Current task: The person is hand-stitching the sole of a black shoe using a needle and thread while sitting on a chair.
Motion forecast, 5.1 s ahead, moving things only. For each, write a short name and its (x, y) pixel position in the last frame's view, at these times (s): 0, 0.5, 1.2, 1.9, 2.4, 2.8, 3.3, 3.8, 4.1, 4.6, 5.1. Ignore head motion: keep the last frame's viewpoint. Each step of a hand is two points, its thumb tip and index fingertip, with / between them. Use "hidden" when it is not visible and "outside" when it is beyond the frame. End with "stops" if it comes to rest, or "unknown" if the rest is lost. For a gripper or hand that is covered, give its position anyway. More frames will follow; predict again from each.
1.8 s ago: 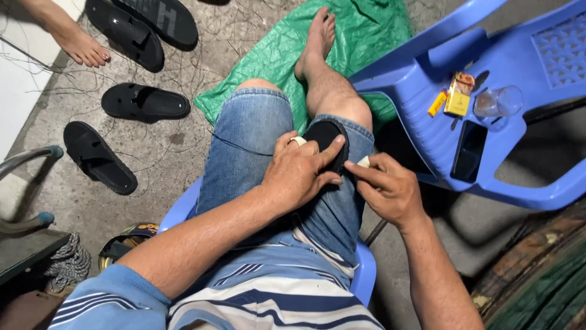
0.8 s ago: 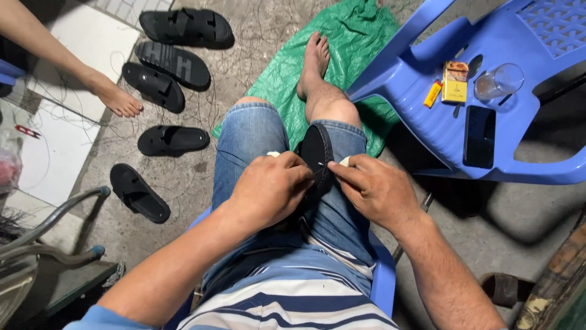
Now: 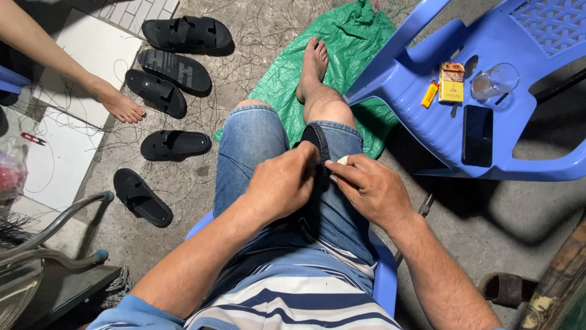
black slide sandal with stitched sole: (313, 171) (300, 176) (297, 170) (295, 174) (299, 173) (303, 173) (292, 173) (302, 165) (310, 158) stops
brass-handled stitching awl: (340, 171) (360, 185) (328, 182) (343, 171) (350, 170) (359, 171) (363, 157) (335, 164) (345, 163) (351, 162) (344, 165)
black sewing thread: (309, 165) (321, 177) (296, 179) (300, 175) (316, 167) (320, 168) (231, 162) (233, 166) (238, 167) (244, 166) (238, 165)
left hand: (310, 177)/(314, 160) (298, 161)/(309, 151) (293, 193)/(294, 163) (276, 194)/(280, 194) (303, 182)/(294, 163) (299, 172)/(308, 155) (116, 146)/(101, 144) (311, 175)/(307, 134) (321, 172)/(317, 136) (335, 167)/(332, 132) (321, 174)/(320, 150)
right hand: (332, 177)/(328, 168) (353, 194)/(344, 155) (312, 179)/(305, 172) (324, 168)/(325, 154) (325, 167)/(322, 160) (335, 171)/(333, 169) (366, 164)/(352, 144) (340, 176)/(321, 164) (348, 173)/(331, 162) (354, 171)/(342, 158) (344, 174)/(335, 162)

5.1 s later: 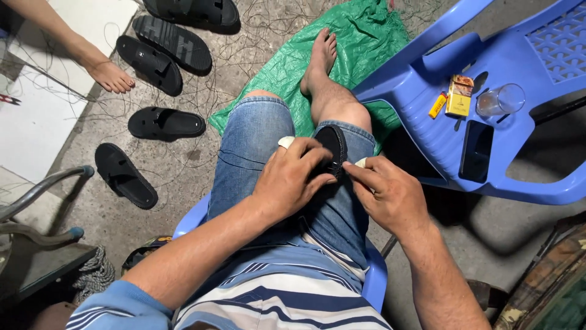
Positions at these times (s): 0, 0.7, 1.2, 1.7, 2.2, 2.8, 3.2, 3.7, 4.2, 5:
black slide sandal with stitched sole: (326, 160) (326, 162) (329, 166) (312, 173) (309, 175) (308, 175) (309, 176) (312, 176) (314, 170) (321, 184)
brass-handled stitching awl: (355, 172) (358, 174) (357, 177) (367, 176) (373, 173) (357, 177) (397, 170) (357, 172) (363, 174) (356, 201)
black sewing thread: (245, 160) (337, 174) (335, 167) (332, 167) (317, 169) (313, 175) (335, 165) (321, 177) (331, 168) (334, 187)
left hand: (331, 179)/(333, 154) (343, 179)/(348, 172) (331, 178)/(349, 154) (309, 168)/(316, 139) (299, 182)/(301, 145) (294, 192)/(297, 154) (295, 168)/(301, 155) (280, 203)/(295, 210) (319, 177)/(316, 157) (319, 218)/(323, 175)
right hand: (354, 181)/(346, 167) (353, 182)/(343, 167) (352, 187)/(342, 171) (342, 178)/(342, 165) (352, 166)/(347, 167) (338, 175)/(329, 173) (414, 135)/(419, 141) (336, 167)/(334, 160) (339, 171)/(336, 164) (336, 186)/(340, 179)

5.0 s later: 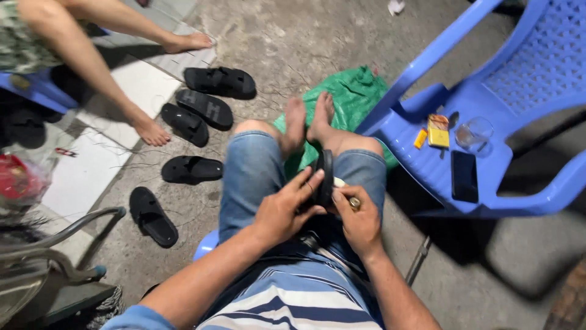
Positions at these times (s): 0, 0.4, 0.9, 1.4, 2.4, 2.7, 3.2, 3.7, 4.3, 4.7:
black slide sandal with stitched sole: (321, 182) (318, 198) (314, 167) (311, 173) (324, 168) (327, 166) (331, 165) (331, 164) (327, 170) (327, 171)
brass-handled stitching awl: (353, 203) (354, 215) (348, 182) (373, 157) (352, 172) (355, 172) (360, 174) (356, 174) (347, 175) (347, 176)
black sewing thread: (332, 188) (329, 180) (326, 169) (323, 160) (269, 169) (273, 167) (276, 166) (276, 167) (270, 165) (270, 164)
left hand: (322, 211)/(322, 173) (325, 224)/(324, 191) (321, 184)/(319, 157) (287, 145)/(288, 162) (329, 177)/(331, 152) (333, 175)/(337, 150) (338, 176)/(341, 152) (339, 176)/(341, 151) (329, 181)/(329, 173) (321, 181)/(323, 177)
right hand: (335, 190)/(338, 186) (340, 207)/(339, 209) (334, 173)/(334, 177) (360, 158)/(359, 144) (349, 179)/(340, 171) (356, 181)/(342, 169) (360, 184)/(346, 170) (354, 180)/(346, 169) (346, 182)/(339, 172) (347, 184)/(338, 174)

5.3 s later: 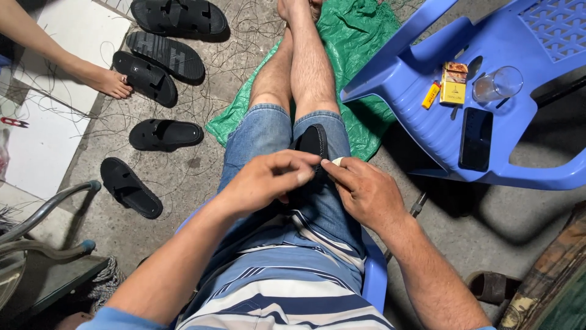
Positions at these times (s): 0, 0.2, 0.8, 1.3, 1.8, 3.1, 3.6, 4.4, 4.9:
black slide sandal with stitched sole: (309, 163) (312, 166) (306, 167) (302, 166) (298, 164) (303, 162) (296, 160) (300, 157) (308, 153)
brass-handled stitching awl: (337, 170) (338, 170) (354, 176) (347, 176) (315, 175) (348, 169) (336, 169) (325, 163) (341, 161)
black sewing thread: (313, 165) (315, 162) (327, 167) (319, 168) (290, 170) (320, 163) (309, 168) (238, 144) (250, 144)
left hand: (307, 177)/(311, 179) (314, 165)/(318, 157) (297, 160)/(322, 144) (301, 169)/(310, 129) (284, 177)/(288, 154) (306, 162)/(309, 147) (298, 174)/(304, 170) (306, 171)/(303, 161) (322, 166)/(323, 161)
right hand: (334, 178)/(322, 166) (334, 177)/(324, 166) (355, 184)/(344, 162) (327, 174)/(326, 170) (299, 174)/(294, 167) (325, 166)/(325, 162) (320, 177)/(313, 162) (332, 175)/(315, 161) (341, 172)/(330, 158)

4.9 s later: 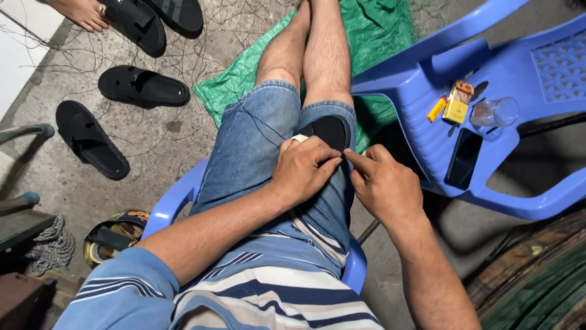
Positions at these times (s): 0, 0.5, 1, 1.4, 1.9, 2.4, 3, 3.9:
black slide sandal with stitched sole: (324, 145) (324, 144) (331, 155) (328, 156) (318, 156) (312, 157) (311, 155) (318, 155)
brass-handled stitching awl: (358, 160) (355, 158) (357, 167) (357, 167) (368, 170) (364, 163) (475, 170) (366, 166)
black sewing thread: (265, 124) (260, 123) (265, 130) (263, 128) (339, 158) (320, 158) (337, 155) (334, 158)
left hand: (337, 162)/(339, 157) (339, 161)/(341, 154) (341, 165)/(346, 159) (327, 164)/(348, 149) (318, 152)/(336, 133) (301, 167)/(306, 132) (285, 162)/(293, 152) (326, 158)/(324, 146)
right hand: (356, 171)/(347, 155) (355, 163)/(350, 149) (355, 174)/(343, 159) (353, 175)/(343, 157) (345, 170)/(347, 156) (350, 161)/(340, 158) (505, 140)/(517, 131) (344, 161)/(341, 156)

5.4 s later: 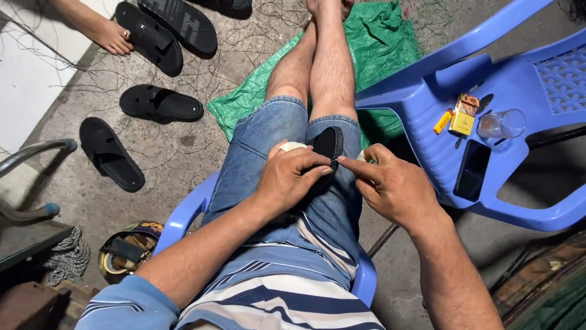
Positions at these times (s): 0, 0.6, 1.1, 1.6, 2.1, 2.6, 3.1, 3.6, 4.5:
black slide sandal with stitched sole: (323, 156) (330, 149) (331, 152) (338, 158) (337, 157) (338, 158) (332, 153) stops
brass-handled stitching awl: (355, 165) (365, 161) (361, 166) (372, 175) (371, 172) (373, 175) (359, 164) (370, 174) (368, 168)
black sewing thread: (250, 148) (262, 150) (257, 147) (267, 153) (266, 153) (269, 153) (267, 149) (266, 155) (267, 150)
left hand: (329, 168)/(331, 162) (345, 168)/(347, 162) (340, 169)/(344, 162) (355, 175)/(354, 175) (350, 177)/(352, 172) (351, 178)/(352, 173) (346, 173)/(350, 165) (348, 180)/(352, 173) (343, 172)/(347, 164)
right hand: (360, 176)/(344, 164) (366, 168)/(354, 156) (362, 173)/(353, 161) (368, 179)/(365, 166) (371, 182)/(362, 166) (374, 183)/(361, 168) (359, 167)/(354, 154) (373, 188)/(362, 168) (372, 177)/(357, 163)

